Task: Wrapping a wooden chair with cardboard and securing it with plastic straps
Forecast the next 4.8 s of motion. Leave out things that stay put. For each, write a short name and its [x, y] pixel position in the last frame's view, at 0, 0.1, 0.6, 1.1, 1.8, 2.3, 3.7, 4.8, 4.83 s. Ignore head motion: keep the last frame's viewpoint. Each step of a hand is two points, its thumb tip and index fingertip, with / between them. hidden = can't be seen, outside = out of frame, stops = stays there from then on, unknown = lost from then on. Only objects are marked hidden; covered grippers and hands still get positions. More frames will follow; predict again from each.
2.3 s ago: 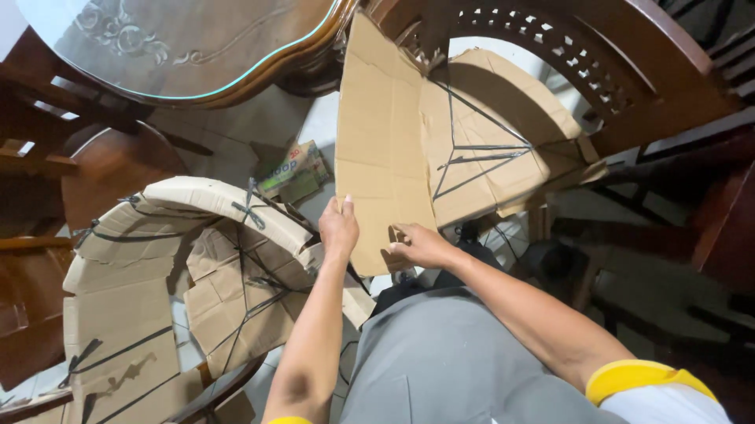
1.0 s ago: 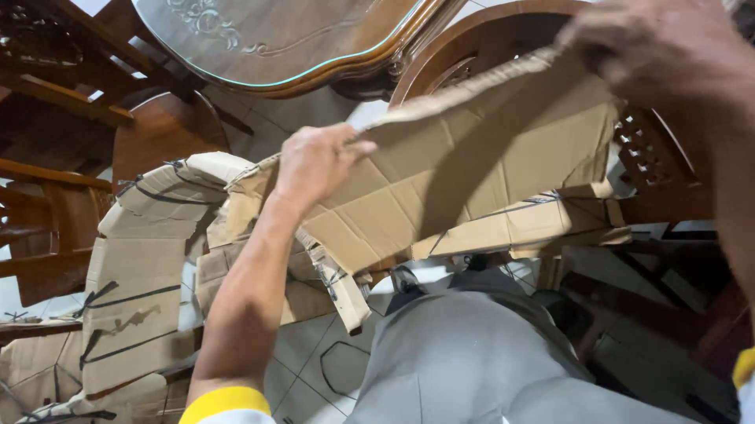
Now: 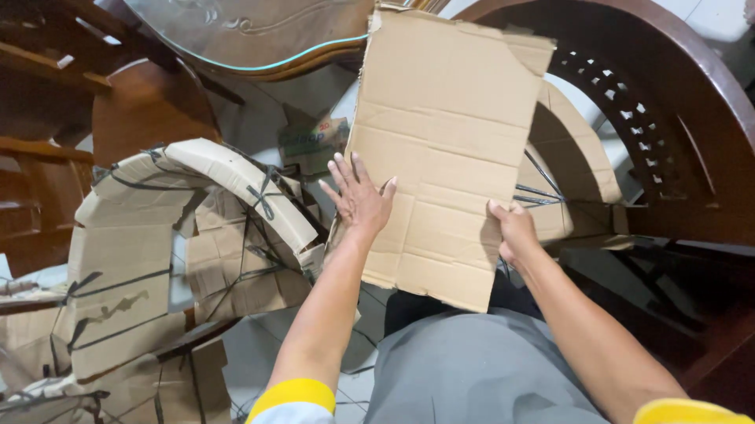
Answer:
creased cardboard sheet with torn edges: [446, 159] [453, 154] [459, 158] [424, 177] [517, 234] [526, 204] [580, 252] [484, 128] [484, 128]
wooden chair with curved carved backrest: [578, 141] [578, 141] [578, 141] [578, 141] [538, 139] [536, 141] [520, 147] [448, 182] [448, 182]
left hand: [397, 181]/[354, 155] [399, 177]/[355, 153] [390, 176]/[352, 154] [344, 172]/[346, 188] [378, 229]/[360, 213] [378, 253]/[362, 232] [384, 257]/[363, 246] [298, 377]/[301, 369] [293, 381]/[295, 373]
right hand: [489, 199]/[496, 193] [492, 199]/[499, 191] [504, 208]/[508, 200] [492, 209]/[493, 211] [544, 276]/[554, 278] [529, 247]/[539, 250] [568, 346]/[581, 335] [383, 301]/[391, 290] [365, 309]/[377, 294]

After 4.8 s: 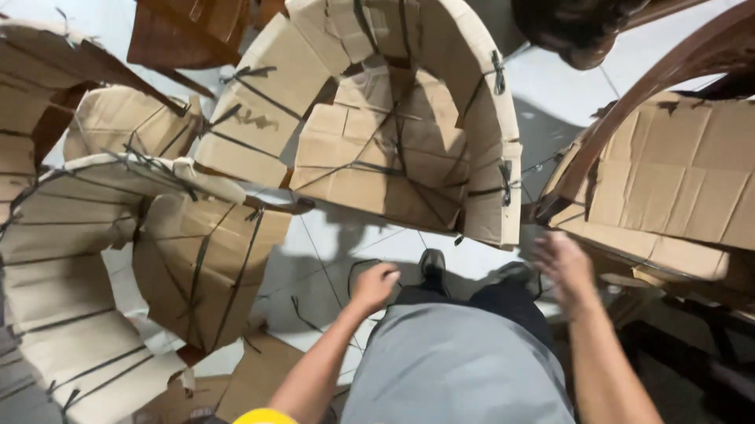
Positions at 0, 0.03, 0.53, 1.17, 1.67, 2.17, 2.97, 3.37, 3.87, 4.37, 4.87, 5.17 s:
wooden chair with curved carved backrest: [661, 153] [661, 153] [661, 153] [661, 153] [661, 153] [661, 153] [702, 75] [720, 66] [736, 58] [706, 60] [736, 76] [738, 69]
cardboard-wrapped chair with a scribble mark: [377, 124] [377, 124] [387, 129] [384, 116] [377, 108] [363, 108] [380, 89] stops
cardboard-wrapped chair with black straps: [142, 271] [142, 271] [142, 271] [112, 240] [173, 251] [273, 234] hidden hidden hidden hidden hidden [307, 198]
left hand: [397, 271]/[398, 267] [386, 273]/[386, 269] [272, 273]/[272, 277] [214, 174]/[182, 150] [216, 192]/[186, 183] [275, 210]/[255, 198] [641, 104]/[614, 79] [638, 111]/[619, 84] [596, 128]/[581, 106] [553, 139]/[535, 123] [581, 162]/[543, 157] [577, 201]/[569, 185]
right hand: [558, 232]/[557, 230] [542, 229]/[543, 226] [488, 215]/[515, 213] [514, 230]/[526, 239] [503, 223]/[513, 224] [484, 230]/[504, 212] [581, 421]/outside outside/[457, 422] [474, 388]/[477, 383] [509, 369]/[513, 360] [573, 352]/[569, 349] [599, 345]/[597, 340]

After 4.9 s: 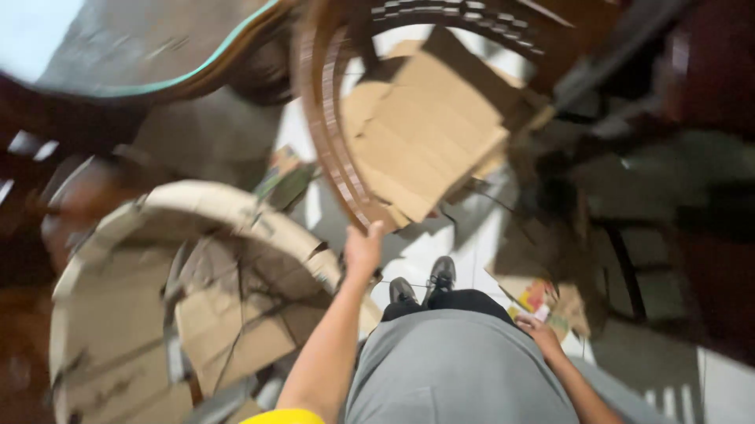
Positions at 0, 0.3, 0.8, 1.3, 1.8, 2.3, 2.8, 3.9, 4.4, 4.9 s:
cardboard-wrapped chair with a scribble mark: [195, 294] [195, 294] [201, 294] [200, 295] [187, 308] [180, 309] stops
left hand: [378, 222]/[358, 231] [391, 261]/[381, 249] [357, 294]/[313, 276] [342, 290]/[316, 296] [344, 284]/[323, 283] [448, 370]/[422, 358] [527, 409]/[530, 409] outside outside outside
right hand: [517, 322]/[515, 318] [523, 304]/[522, 299] [488, 269]/[485, 264] [538, 271]/[534, 271] [541, 267]/[537, 262] [503, 252]/[501, 248] [445, 308]/[441, 298] [478, 407]/[472, 371] unknown

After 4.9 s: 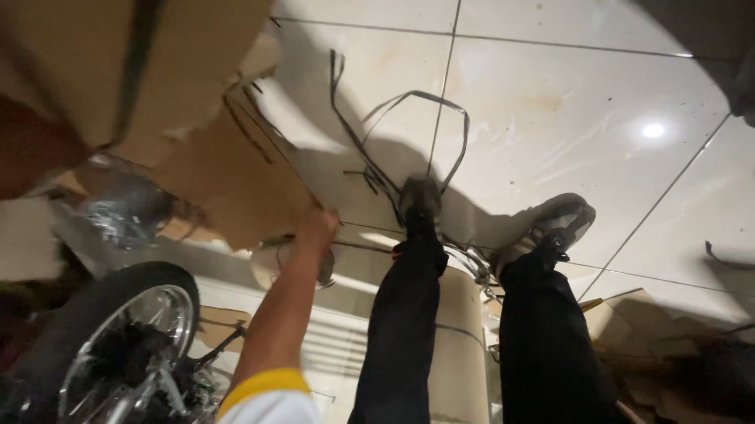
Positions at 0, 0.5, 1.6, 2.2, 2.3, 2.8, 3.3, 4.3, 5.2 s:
folded cardboard sheet with red print on one side: [242, 177] [257, 377] hidden hidden hidden hidden hidden hidden hidden
left hand: [332, 224]/[326, 220] outside unknown
right hand: [606, 414]/[610, 393] outside/[605, 400] unknown

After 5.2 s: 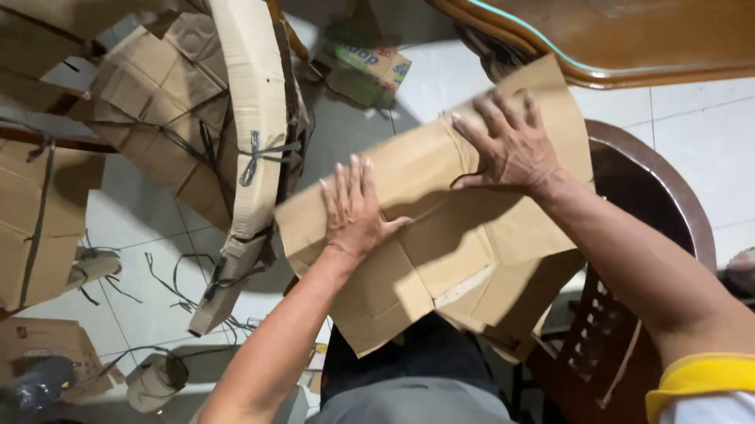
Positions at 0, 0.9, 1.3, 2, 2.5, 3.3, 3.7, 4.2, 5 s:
folded cardboard sheet with red print on one side: [431, 206] [425, 193] [436, 193] [418, 191] [436, 196] [455, 187] [451, 181] [428, 158] [435, 161]
left hand: [409, 227]/[368, 162] [363, 234]/[336, 220] [352, 248]/[326, 235] [346, 267]/[323, 242] [387, 215]/[373, 186] [404, 200]/[384, 171] [405, 190]/[391, 159] [388, 178]/[375, 144] [385, 195]/[381, 164]
right hand: [455, 191]/[456, 121] [488, 161]/[499, 120] [504, 159]/[540, 137] unknown

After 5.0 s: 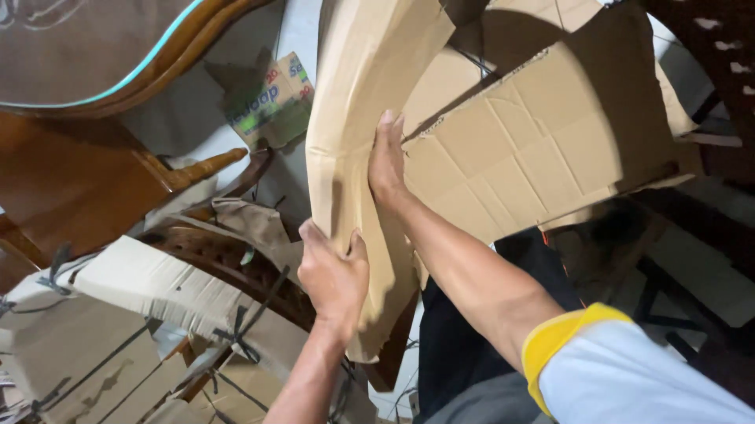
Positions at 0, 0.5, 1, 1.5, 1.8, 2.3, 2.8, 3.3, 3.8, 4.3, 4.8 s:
folded cardboard sheet with red print on one side: [360, 153] [358, 155] [359, 154] [354, 154] [360, 156] [357, 158] [355, 171] [355, 169] [353, 150] [372, 162] [385, 219]
left hand: [354, 239]/[318, 226] [356, 239]/[318, 229] [358, 239]/[317, 228] [357, 239]/[320, 225] [354, 237]/[319, 222] [355, 234]/[317, 222] [375, 290]/[353, 274] [378, 288]/[351, 273] [374, 296]/[349, 310] [378, 296]/[330, 296] [380, 335]/[310, 322]
right hand: [391, 115]/[401, 117] [428, 47]/[418, 45] [415, 63]/[396, 70] [392, 157]/[382, 169] [395, 195]/[400, 188] [397, 216]/[386, 235] [395, 214]/[380, 227] [400, 226]/[389, 243] [402, 228]/[390, 241] [423, 219]/[422, 223] [595, 259]/[591, 253]

